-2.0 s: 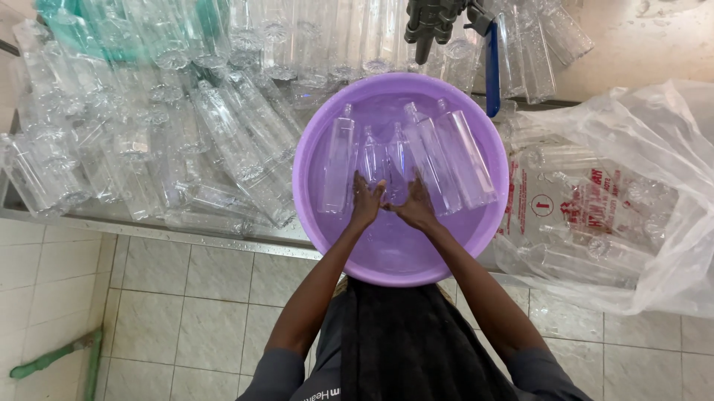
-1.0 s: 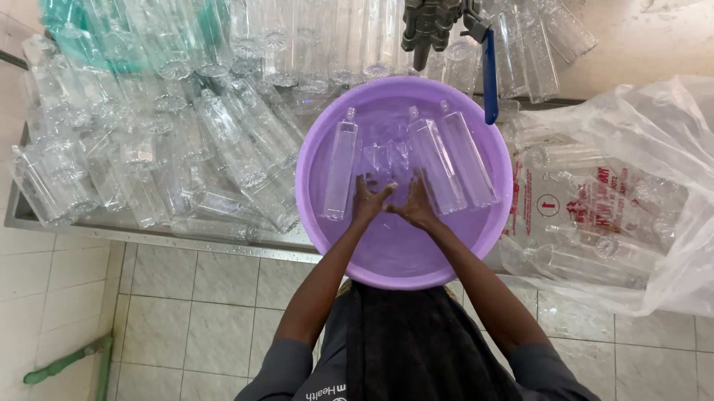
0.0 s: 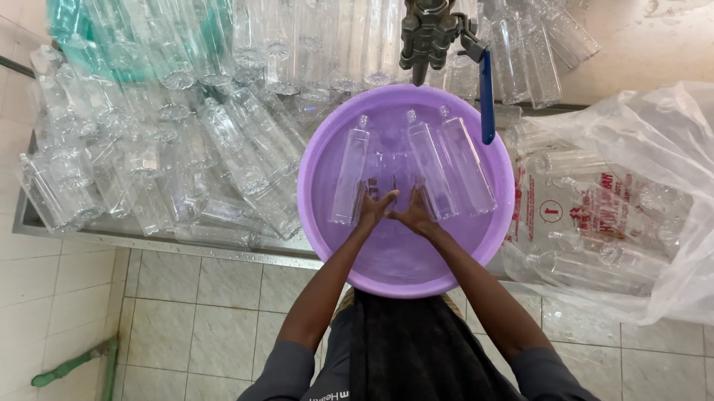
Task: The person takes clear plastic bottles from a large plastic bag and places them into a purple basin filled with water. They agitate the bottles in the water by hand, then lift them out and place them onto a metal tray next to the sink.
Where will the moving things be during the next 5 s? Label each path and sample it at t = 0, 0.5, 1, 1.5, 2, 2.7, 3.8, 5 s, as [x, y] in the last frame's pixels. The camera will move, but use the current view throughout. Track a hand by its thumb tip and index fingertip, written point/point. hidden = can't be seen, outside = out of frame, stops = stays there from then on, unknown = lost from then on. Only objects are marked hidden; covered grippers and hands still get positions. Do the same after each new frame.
clear plastic bottle: [382, 173] [381, 169] [380, 171] [378, 169] [377, 171] [378, 169] [368, 215] [388, 206]
clear plastic bottle: [405, 173] [405, 169] [403, 171] [401, 169] [400, 170] [401, 168] [408, 216] [438, 210]
left hand: [396, 191]/[370, 180] [401, 190]/[370, 183] [402, 193]/[371, 182] [396, 192]/[369, 182] [398, 191]/[371, 185] [397, 190]/[370, 179] [343, 238]/[361, 197] [380, 188]/[370, 185]
right hand: [379, 215]/[408, 189] [381, 216]/[409, 192] [379, 216]/[407, 192] [378, 214]/[408, 188] [376, 217]/[406, 186] [380, 215]/[408, 183] [427, 219]/[420, 209] [459, 203]/[439, 191]

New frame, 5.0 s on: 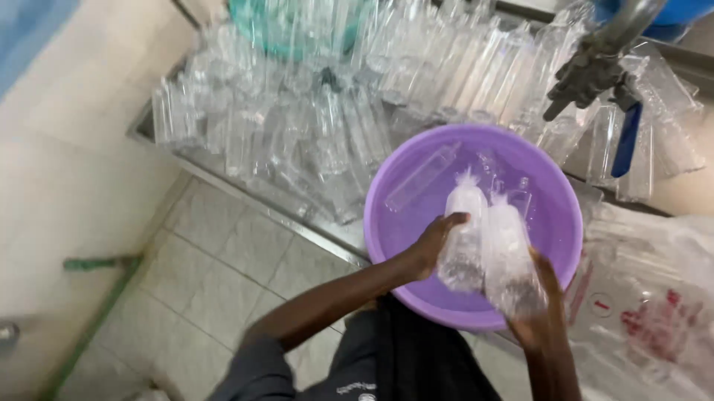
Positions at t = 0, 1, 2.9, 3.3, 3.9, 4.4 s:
clear plastic bottle: [464, 236] [443, 255] [454, 192] [463, 94] [474, 38] [469, 29]
clear plastic bottle: [511, 256] [484, 278] [499, 220] [503, 94] [508, 44] [502, 35]
left hand: [470, 215]/[449, 213] [451, 233]/[449, 224] [443, 201]/[441, 173] [467, 78]/[433, 71] [416, 105]/[446, 68] [423, 93]/[454, 50]
right hand: [538, 255]/[515, 242] [510, 272]/[501, 258] [489, 251]/[517, 219] [507, 84]/[525, 91] [479, 113]/[497, 61] [489, 91]/[510, 32]

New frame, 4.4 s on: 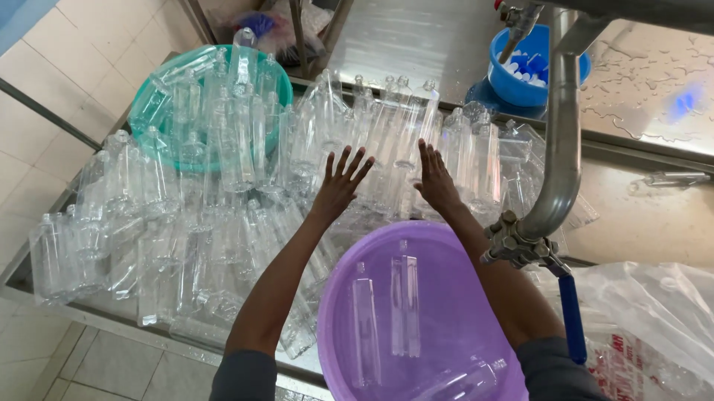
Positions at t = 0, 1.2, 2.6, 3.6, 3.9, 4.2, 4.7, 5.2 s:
clear plastic bottle: [365, 327] [388, 320] [373, 330] [388, 310] [395, 304] [402, 301] [396, 299] [397, 297]
clear plastic bottle: [405, 302] [405, 302] [405, 302] [412, 291] [416, 290] [421, 284] [416, 285] [415, 285]
clear plastic bottle: hidden hidden [456, 293] [472, 288] stops
left hand: [351, 195]/[373, 159] [382, 322]/[348, 298] [377, 318]/[346, 298] [401, 315]/[368, 284] [409, 312]/[377, 289] [412, 312]/[379, 288] [409, 309]/[374, 286] [413, 307]/[374, 284]
right hand: [413, 186]/[418, 138] [579, 374]/[581, 368] [446, 289]/[478, 265] [401, 312]/[425, 283] [406, 313]/[427, 281] [407, 307]/[430, 273] stops

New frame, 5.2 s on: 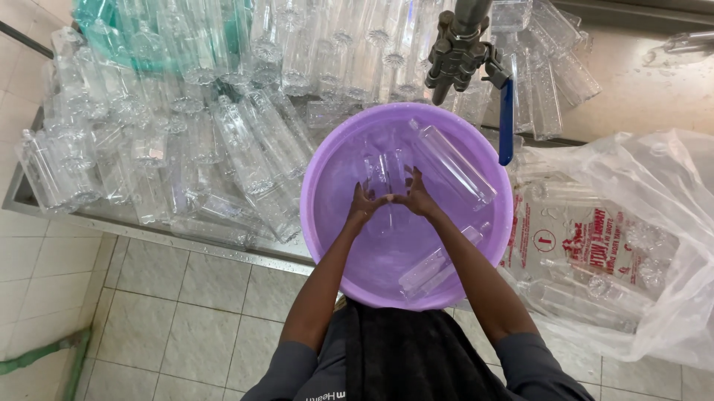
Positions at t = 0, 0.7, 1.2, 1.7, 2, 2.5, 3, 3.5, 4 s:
clear plastic bottle: [376, 180] [376, 180] [376, 182] [378, 182] [378, 182] [375, 180] [376, 181] [374, 191] [383, 229]
clear plastic bottle: [399, 175] [400, 174] [400, 175] [402, 177] [401, 177] [399, 175] [399, 175] [401, 186] [429, 227]
left hand: [396, 195]/[361, 179] [393, 194]/[365, 176] [392, 197]/[365, 177] [394, 197]/[366, 176] [395, 195]/[366, 174] [394, 196]/[365, 175] [391, 194]/[364, 175] [365, 178]/[371, 178] [373, 208]/[384, 196]
right hand: [387, 199]/[413, 164] [387, 196]/[412, 162] [383, 196]/[413, 163] [385, 198]/[414, 164] [385, 197]/[415, 164] [384, 196]/[413, 164] [384, 196]/[411, 163] [387, 195]/[412, 171] [461, 260]/[448, 223]

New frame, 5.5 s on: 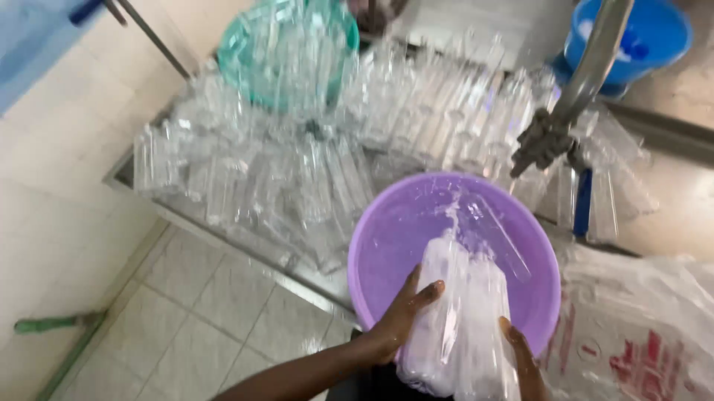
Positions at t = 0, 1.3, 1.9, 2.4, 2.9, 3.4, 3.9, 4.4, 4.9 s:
clear plastic bottle: [435, 312] [421, 274] [403, 238] [299, 198] [219, 79] [204, 99] stops
clear plastic bottle: [485, 325] [480, 302] [480, 281] [351, 199] [250, 88] [245, 95] stops
clear plastic bottle: [453, 347] [453, 347] [453, 347] [453, 347] [453, 347] [453, 347] [453, 347] [453, 347] [417, 285]
clear plastic bottle: [499, 237] [499, 237] [499, 237] [499, 237] [499, 237] [499, 237] [499, 237] [499, 237] [562, 302]
left hand: [439, 277]/[421, 259] [405, 238]/[418, 238] [364, 252]/[386, 216] [268, 165]/[294, 171] [228, 68]/[199, 65] [190, 81]/[174, 81] [177, 105]/[176, 107] [396, 303]/[406, 273] [416, 303]/[435, 267]
right hand: [513, 338]/[502, 317] [490, 292]/[456, 285] [475, 258]/[426, 252] [326, 191]/[349, 174] [223, 89]/[254, 73] [453, 251]/[454, 244] [490, 318]/[496, 309] [491, 299]/[536, 306] [535, 315]/[548, 308]

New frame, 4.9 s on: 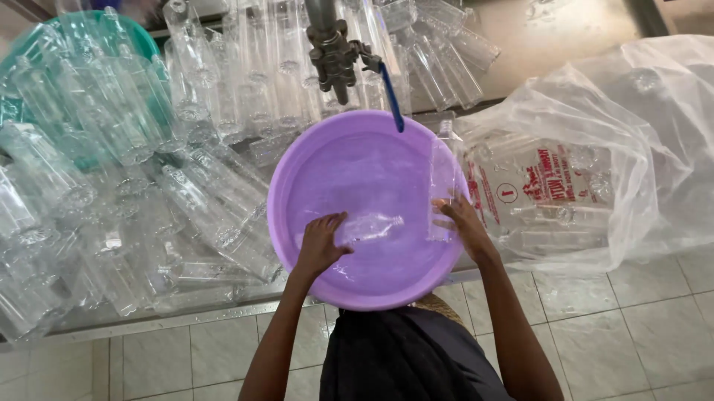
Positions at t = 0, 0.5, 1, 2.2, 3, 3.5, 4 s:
clear plastic bottle: [359, 232] [349, 213] [343, 208] [341, 202] [340, 200] [341, 195] [346, 190]
clear plastic bottle: [444, 184] [384, 207] [372, 202] [367, 197] [365, 193] [365, 186] [370, 182]
left hand: [351, 255]/[348, 215] [359, 216]/[338, 213] [366, 213]/[333, 212] [367, 212]/[332, 207] [366, 208]/[331, 204] [367, 207]/[332, 200] [370, 202]/[339, 193]
right hand: [434, 206]/[446, 191] [383, 231]/[402, 196] [366, 236]/[386, 193] [358, 234]/[381, 189] [360, 231]/[382, 186] [362, 227]/[384, 182] [364, 225]/[387, 181]

